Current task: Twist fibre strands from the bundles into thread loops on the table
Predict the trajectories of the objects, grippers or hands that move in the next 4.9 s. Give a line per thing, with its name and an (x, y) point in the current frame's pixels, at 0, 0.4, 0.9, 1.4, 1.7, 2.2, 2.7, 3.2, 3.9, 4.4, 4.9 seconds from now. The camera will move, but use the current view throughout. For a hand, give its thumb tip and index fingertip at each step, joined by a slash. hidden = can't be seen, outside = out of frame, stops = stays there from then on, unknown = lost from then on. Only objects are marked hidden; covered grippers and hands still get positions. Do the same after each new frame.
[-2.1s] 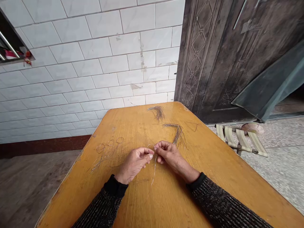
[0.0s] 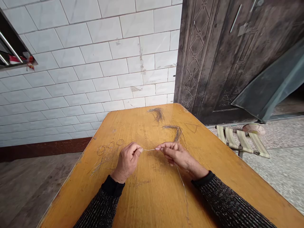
thin wire-like fibre strand: (177, 167) (172, 164) (170, 171) (167, 173) (164, 172) (167, 175) (175, 170) (170, 167) (157, 170) (157, 166) (153, 164)
left hand: (140, 148)/(139, 154) (146, 152)/(145, 150) (146, 153)/(149, 155) (145, 153)/(147, 155) (140, 151)/(145, 150) (146, 154)/(149, 156) (146, 156)/(150, 158) (146, 153)/(148, 155) (144, 153)/(146, 155) (145, 152)/(147, 156) (144, 150)/(145, 153)
right hand: (161, 148)/(157, 150) (160, 147)/(157, 149) (155, 154)/(151, 158) (153, 155)/(151, 155) (152, 159)/(150, 162) (151, 158)/(153, 165) (153, 155)/(154, 161) (152, 155)/(152, 163) (150, 164)/(146, 168) (150, 162)/(153, 171) (149, 161)/(148, 167)

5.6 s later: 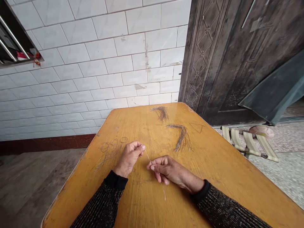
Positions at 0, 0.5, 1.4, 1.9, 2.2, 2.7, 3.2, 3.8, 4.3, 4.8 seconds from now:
thin wire-like fibre strand: (152, 164) (148, 162) (164, 176) (164, 169) (162, 168) (165, 170) (165, 170) (167, 172) (167, 169) (166, 167)
left hand: (145, 146)/(143, 152) (139, 142)/(137, 148) (156, 151)/(158, 158) (152, 151)/(153, 153) (153, 155)/(153, 151) (150, 153)/(150, 154) (146, 151)/(147, 153) (145, 153)/(142, 157) (142, 151)/(142, 150) (145, 150)/(145, 150)
right hand: (150, 166)/(147, 171) (150, 171)/(147, 174) (153, 160)/(153, 160) (157, 151)/(155, 153) (159, 150)/(155, 151) (159, 155)/(154, 154) (158, 155)/(153, 155) (157, 158)/(152, 160) (160, 151)/(157, 152) (159, 152)/(156, 153)

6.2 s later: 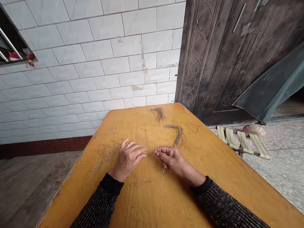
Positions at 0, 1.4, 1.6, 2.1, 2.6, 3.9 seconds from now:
thin wire-like fibre strand: (163, 170) (161, 169) (160, 170) (164, 170) (165, 171) (158, 150)
left hand: (145, 154)/(147, 151) (146, 154)/(148, 150) (146, 153)/(149, 149) (145, 151)/(150, 149) (146, 151)/(151, 150) (129, 140)/(131, 136)
right hand: (156, 153)/(153, 155) (154, 154)/(152, 158) (155, 154)/(151, 158) (155, 150)/(155, 155) (157, 149)/(153, 153) (159, 152)/(161, 160)

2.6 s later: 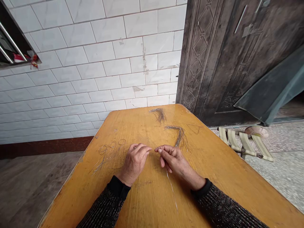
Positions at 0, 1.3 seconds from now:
thin wire-like fibre strand: (167, 172) (159, 151)
left hand: (147, 152)/(152, 151) (130, 140)/(132, 137)
right hand: (158, 149)/(155, 153) (160, 153)/(162, 160)

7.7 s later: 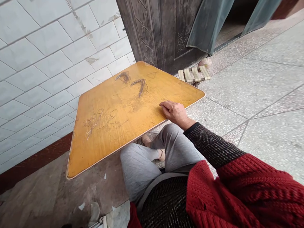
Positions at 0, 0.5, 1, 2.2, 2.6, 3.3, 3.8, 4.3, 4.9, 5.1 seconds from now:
thin wire-like fibre strand: hidden hidden hidden (119, 112) (125, 110) (124, 113) (129, 113) (118, 104) (136, 110) (133, 110)
right hand: (163, 107)/(160, 106) (162, 107)/(160, 107) (136, 101)/(135, 105) (117, 107)/(121, 112) (119, 100)/(123, 105) (119, 105)/(120, 109) (120, 102)/(121, 109) (119, 101)/(120, 106) (122, 106)/(120, 108) (122, 105)/(118, 106)

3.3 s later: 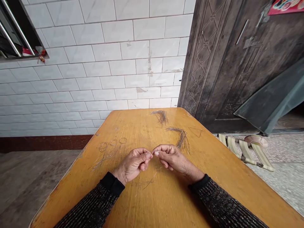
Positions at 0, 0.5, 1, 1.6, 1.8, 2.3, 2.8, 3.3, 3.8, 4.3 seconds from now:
thin wire-like fibre strand: (156, 168) (162, 171) (152, 149) (172, 171) (167, 169) (171, 174) (175, 174) (177, 175) (179, 174) (167, 171)
left hand: (151, 155)/(150, 158) (151, 155)/(151, 156) (149, 150)/(147, 153) (145, 149)/(145, 153) (146, 149)/(146, 152) (147, 151)/(146, 157) (147, 151)/(150, 151) (144, 155)/(149, 153) stops
right hand: (155, 153)/(152, 156) (157, 149)/(153, 155) (157, 147)/(153, 151) (156, 153)/(150, 152) (155, 152)/(149, 148) (155, 154)/(149, 151) (155, 152)/(151, 157) (158, 155)/(149, 154) (158, 155)/(151, 154) (154, 155)/(156, 162)

